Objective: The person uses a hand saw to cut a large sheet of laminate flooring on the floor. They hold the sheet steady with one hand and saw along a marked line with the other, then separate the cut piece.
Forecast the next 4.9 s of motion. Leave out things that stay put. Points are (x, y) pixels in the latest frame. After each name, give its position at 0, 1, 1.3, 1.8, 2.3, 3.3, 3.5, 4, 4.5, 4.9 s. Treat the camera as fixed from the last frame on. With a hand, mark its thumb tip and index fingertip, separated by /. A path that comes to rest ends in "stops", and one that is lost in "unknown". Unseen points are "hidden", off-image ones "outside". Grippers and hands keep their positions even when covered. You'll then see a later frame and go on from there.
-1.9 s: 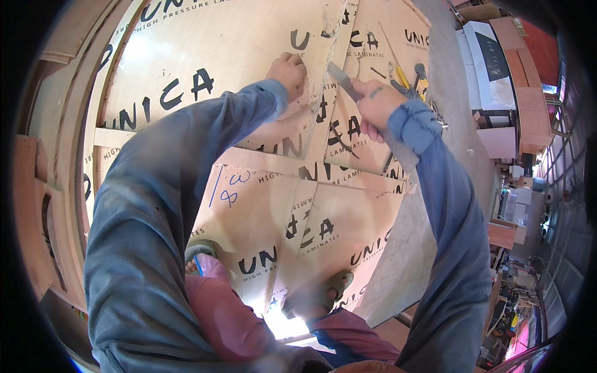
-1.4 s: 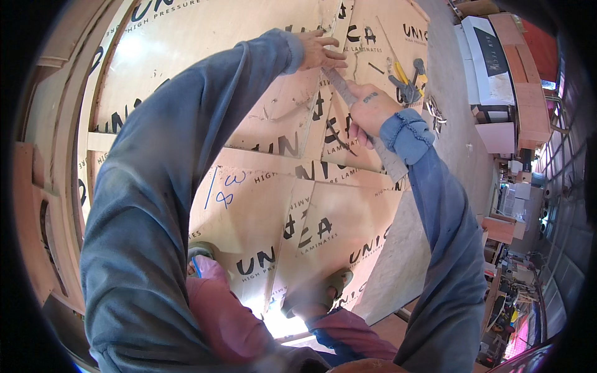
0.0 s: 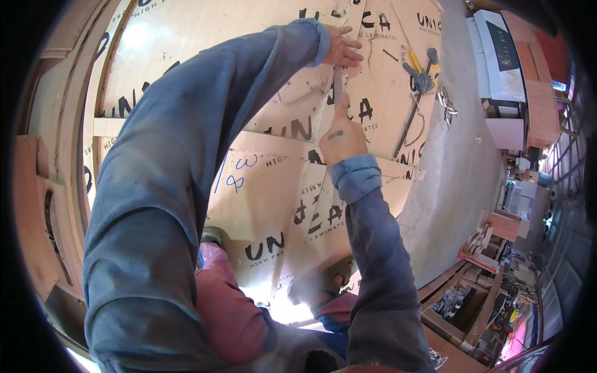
long steel ruler: (340, 107) (356, 155) (351, 150) (343, 122) (330, 130) (329, 160) (322, 161) (327, 179) (326, 184) (338, 196)
left hand: (334, 62)/(357, 64) (332, 77)/(326, 76) (308, 90)/(320, 77) (312, 79)/(336, 66) (328, 78)/(352, 85) (318, 106)/(342, 117) (314, 110)/(336, 117) (312, 127)/(337, 131) (316, 125)/(340, 129) (318, 124)/(337, 131)
right hand: (332, 135)/(351, 98) (353, 169)/(366, 143) (350, 163)/(363, 136) (341, 147)/(352, 111) (324, 162)/(341, 124) (322, 199)/(341, 154) (316, 204)/(335, 161) (328, 225)/(340, 178) (318, 223)/(335, 181) (330, 193)/(341, 158)

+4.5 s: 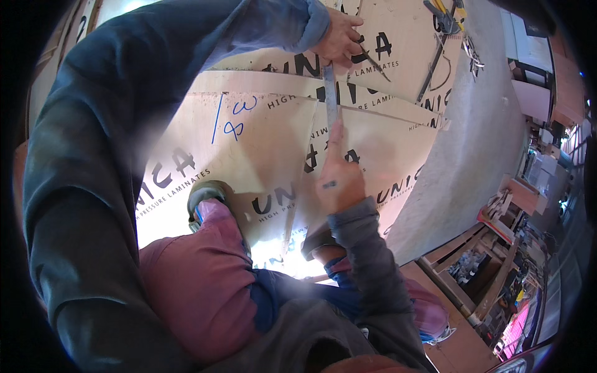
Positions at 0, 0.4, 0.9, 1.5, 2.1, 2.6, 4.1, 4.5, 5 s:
long steel ruler: (333, 126) (346, 140) (333, 135) (335, 130) (378, 155) (365, 140) (347, 126) (354, 127) (352, 136)
left hand: (318, 62)/(347, 64) (320, 61)/(343, 68) (318, 67)/(344, 73) (327, 57)/(350, 54) (316, 79)/(308, 71) (310, 61)/(305, 56) (305, 63)/(337, 57) (313, 63)/(341, 60) (309, 68)/(331, 66)
right hand: (326, 171)/(343, 123) (336, 135)/(349, 95) (326, 158)/(338, 107) (341, 146)/(352, 103) (377, 165)/(390, 125) (361, 149)/(377, 111) (342, 148)/(356, 98) (349, 145)/(361, 102) (342, 155)/(351, 112)

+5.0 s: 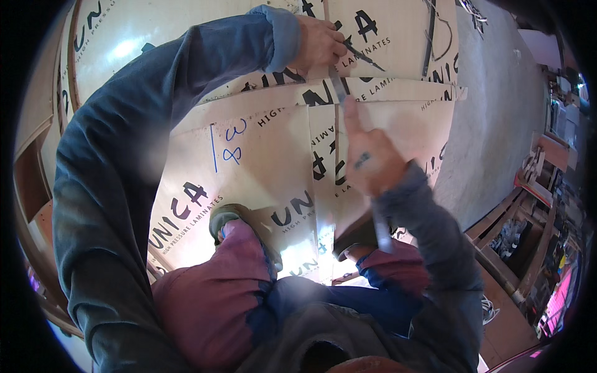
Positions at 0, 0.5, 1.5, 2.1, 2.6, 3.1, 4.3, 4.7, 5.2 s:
long steel ruler: (356, 135) (394, 137) (364, 151) (396, 126) (370, 163) (365, 191) (351, 134) (333, 124) (344, 113)
left hand: (299, 69)/(321, 61) (299, 76)/(321, 62) (291, 100)/(293, 71) (314, 157)/(309, 135) (319, 200)/(314, 190) (319, 209)/(312, 200) (323, 193)/(318, 192) (320, 192)/(319, 190) (323, 181)/(321, 180)
right hand: (348, 158)/(352, 108) (376, 131)/(363, 98) (376, 171)/(370, 137) (383, 136)/(360, 105) (373, 129)/(365, 108) (375, 158)/(350, 152) (343, 92)/(329, 104) (316, 78)/(312, 90) (338, 63)/(329, 74)

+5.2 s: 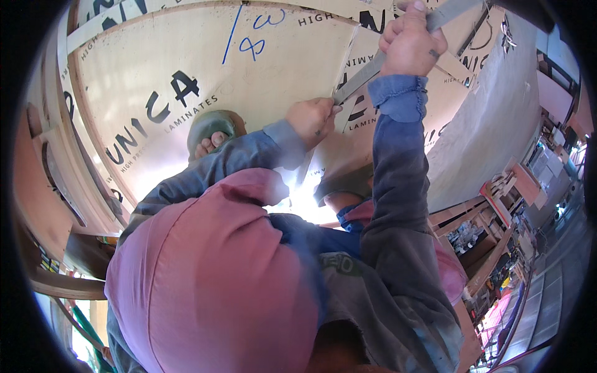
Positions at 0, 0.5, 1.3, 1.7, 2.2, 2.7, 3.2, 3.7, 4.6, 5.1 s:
long steel ruler: (399, 47) (384, 41) (420, 40) (380, 33) (375, 23) (377, 25) (382, 22) (381, 18) outside outside
left hand: (337, 111)/(333, 110) (338, 105)/(329, 107) (339, 98)/(336, 99) (338, 92)/(335, 92) (345, 91)/(336, 93) (347, 86)/(337, 90) (346, 82)/(338, 85) (346, 74)/(343, 77) (353, 61)/(344, 65) (355, 54)/(351, 54)
right hand: (417, 3)/(399, 8) outside outside/(418, 3) outside outside outside outside outside outside outside

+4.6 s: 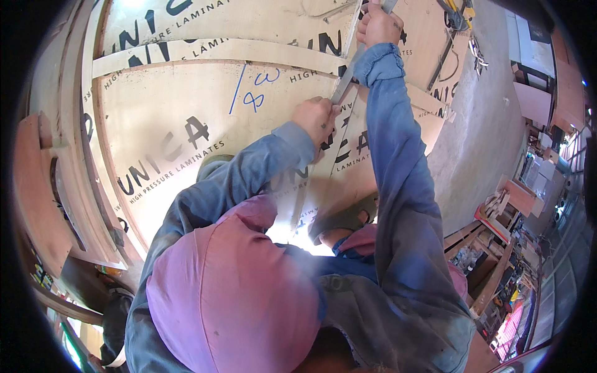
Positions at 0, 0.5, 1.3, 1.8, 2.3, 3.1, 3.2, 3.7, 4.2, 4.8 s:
long steel ruler: (362, 48) (374, 48) (378, 33) (445, 128) (446, 124) (424, 66) (420, 56) (411, 54) (444, 150) (461, 115)
left hand: (335, 109)/(328, 113) (337, 103)/(333, 103) (345, 96)/(331, 99) (341, 81)/(334, 81) (321, 95)/(316, 105) (336, 100)/(335, 92) (337, 98)/(336, 92) (340, 99)/(331, 92) (338, 48)/(333, 41) (340, 50)/(350, 40)
right hand: (373, 2)/(367, 16) outside/(385, 5) outside (478, 93)/(463, 97) (482, 100)/(458, 94) (448, 37)/(422, 38) (447, 25)/(421, 27) (439, 16)/(419, 23) (474, 130)/(453, 129) (500, 140)/(473, 78)

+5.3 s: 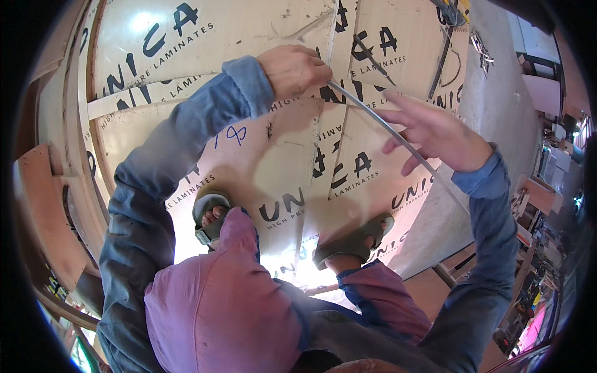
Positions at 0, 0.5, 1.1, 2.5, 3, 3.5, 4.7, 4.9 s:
long steel ruler: (399, 138) (387, 98) (395, 88) (391, 99) (399, 98) (452, 96) (365, 201) (363, 185)
left hand: (310, 83)/(321, 74) (308, 99)/(309, 71) (307, 94)/(310, 71) (304, 98)/(315, 71) (313, 94)/(311, 52) (325, 83)/(315, 75) (307, 153)/(317, 125) (307, 146)/(309, 116)
right hand: (402, 142)/(383, 104) (407, 119)/(372, 85) (412, 101)/(394, 87) (406, 109)/(400, 100) (412, 108)/(412, 102) (454, 119)/(455, 117) (373, 209)/(358, 192) (369, 197)/(357, 172)

